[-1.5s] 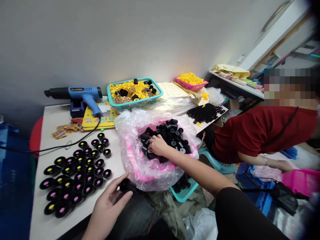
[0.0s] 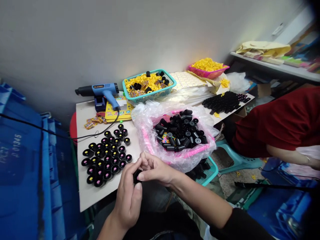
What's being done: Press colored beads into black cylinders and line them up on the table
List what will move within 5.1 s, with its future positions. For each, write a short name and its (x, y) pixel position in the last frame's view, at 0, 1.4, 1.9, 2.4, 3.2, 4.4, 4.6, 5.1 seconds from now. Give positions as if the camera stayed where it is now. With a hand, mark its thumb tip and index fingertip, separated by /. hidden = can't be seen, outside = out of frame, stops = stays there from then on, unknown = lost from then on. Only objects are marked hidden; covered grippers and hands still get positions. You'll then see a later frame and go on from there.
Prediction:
black cylinder: (137, 176) (135, 153) (126, 141) stops
black cylinder: hidden hidden hidden hidden (162, 127) (174, 175) stops
left hand: (137, 182)/(140, 160) (130, 163)/(121, 151) (114, 177)/(119, 168) (157, 149)/(162, 148) (166, 132)/(158, 123) (162, 173)/(174, 170) (162, 173)/(174, 170) (165, 173)/(175, 170)
right hand: (138, 185)/(146, 168) (137, 158)/(131, 150) (127, 146)/(123, 136) (170, 139)/(167, 137) (166, 126)/(160, 118) (171, 123)/(168, 113) (182, 134)/(180, 133) (175, 141)/(176, 142)

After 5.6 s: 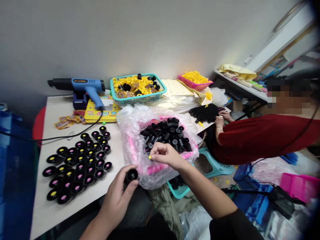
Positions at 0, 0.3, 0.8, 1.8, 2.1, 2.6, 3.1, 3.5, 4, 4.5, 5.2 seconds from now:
black cylinder: (131, 177) (131, 174) (146, 159) (145, 168) (141, 171) (135, 172) (122, 178) (111, 139) stops
yellow bead: (150, 157) (141, 166) (153, 154) hidden hidden (133, 170) (124, 156) (118, 148) (113, 140) stops
left hand: (132, 180)/(133, 167) (134, 178)/(130, 164) (155, 154)/(157, 153) (147, 173)/(151, 162) (142, 177)/(147, 166) (137, 169)/(144, 166) (118, 171)/(114, 157) (107, 190)/(110, 177) (144, 170)/(151, 168) (155, 139)/(158, 139) (152, 153)/(147, 143)
right hand: (150, 157)/(150, 157) (140, 169)/(141, 167) (157, 153)/(154, 154) (149, 172)/(151, 159) (144, 177)/(148, 161) (143, 185)/(140, 156) (123, 180)/(113, 170) (112, 140)/(110, 140) (161, 143)/(158, 143) (171, 140)/(172, 135) (161, 145)/(161, 147)

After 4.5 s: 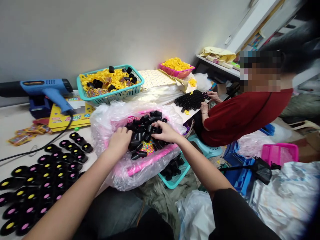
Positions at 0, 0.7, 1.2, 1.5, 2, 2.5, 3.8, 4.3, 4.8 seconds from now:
black cylinder: hidden (128, 154) (132, 157) (135, 149) (132, 148) (107, 176) (85, 198) (89, 197) (78, 204)
small colored bead: hidden hidden hidden hidden hidden (110, 160) (82, 196) hidden hidden
left hand: (133, 138)/(137, 137) (128, 155)/(125, 144) (133, 157)/(133, 149) (134, 152)/(135, 148) (133, 151)/(135, 145) (107, 181)/(111, 167) (91, 201)/(93, 185) (92, 203)/(97, 186) (75, 199)/(77, 192)
right hand: (152, 136)/(153, 130) (145, 142)/(145, 144) (138, 139)/(136, 139) (143, 140)/(143, 140) (140, 140)/(141, 142) (114, 165)/(112, 159) (84, 206)/(85, 198) (82, 210)/(95, 183) (77, 220)/(75, 187)

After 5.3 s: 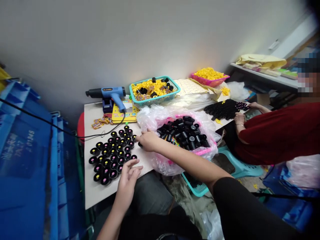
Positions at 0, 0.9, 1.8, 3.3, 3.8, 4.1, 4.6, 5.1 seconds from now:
black cylinder: hidden hidden (153, 163) (156, 166) (157, 167) (158, 166) (161, 167) (173, 166)
left hand: (137, 167)/(135, 161) (167, 151)/(168, 150) (159, 163)/(156, 158) (160, 168)/(158, 162) (161, 168)/(159, 163) (163, 167)/(161, 162) (167, 167)/(167, 166) (175, 163)/(176, 161)
right hand: (142, 145)/(138, 142) (177, 140)/(174, 136) (177, 138)/(173, 137) (184, 138)/(183, 136) (178, 130)/(177, 131) (183, 136)/(186, 133) (187, 132)/(184, 130) (167, 136)/(170, 134)

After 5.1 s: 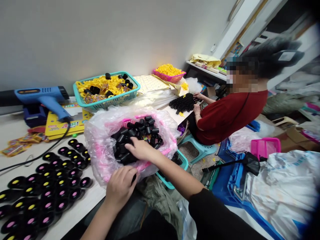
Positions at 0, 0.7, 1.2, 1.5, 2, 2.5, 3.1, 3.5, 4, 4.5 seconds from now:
black cylinder: (134, 179) (133, 178) (133, 178) (132, 153) hidden hidden hidden hidden hidden hidden
left hand: (135, 173)/(136, 171) (136, 173)/(137, 171) (135, 175)/(137, 172) (142, 150)/(141, 144) (148, 153)/(148, 151) (141, 146)/(137, 145) (138, 145)/(138, 143) (139, 147)/(140, 144) (137, 144)/(140, 141) (137, 143)/(139, 140)
right hand: (126, 143)/(131, 139) (136, 148)/(147, 141) (142, 143)/(149, 142) (136, 149)/(133, 144) (155, 145)/(153, 144) (157, 143)/(158, 143) (148, 150)/(145, 149) (151, 146)/(152, 146) (152, 132)/(149, 128) (154, 145)/(149, 140)

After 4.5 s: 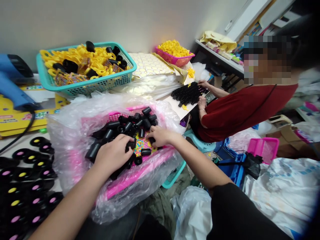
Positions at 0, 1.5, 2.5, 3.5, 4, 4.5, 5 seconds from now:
black cylinder: hidden hidden hidden (80, 197) outside outside hidden
black cylinder: hidden hidden hidden (106, 184) outside outside outside
yellow bead: hidden hidden hidden (131, 164) outside outside outside
left hand: (129, 147)/(132, 142) (128, 140)/(129, 135) (129, 141)/(128, 136) (103, 193)/(107, 168) outside outside outside
right hand: (151, 147)/(145, 139) (139, 157)/(142, 155) (140, 153)/(141, 153) (130, 170)/(136, 162) outside unknown

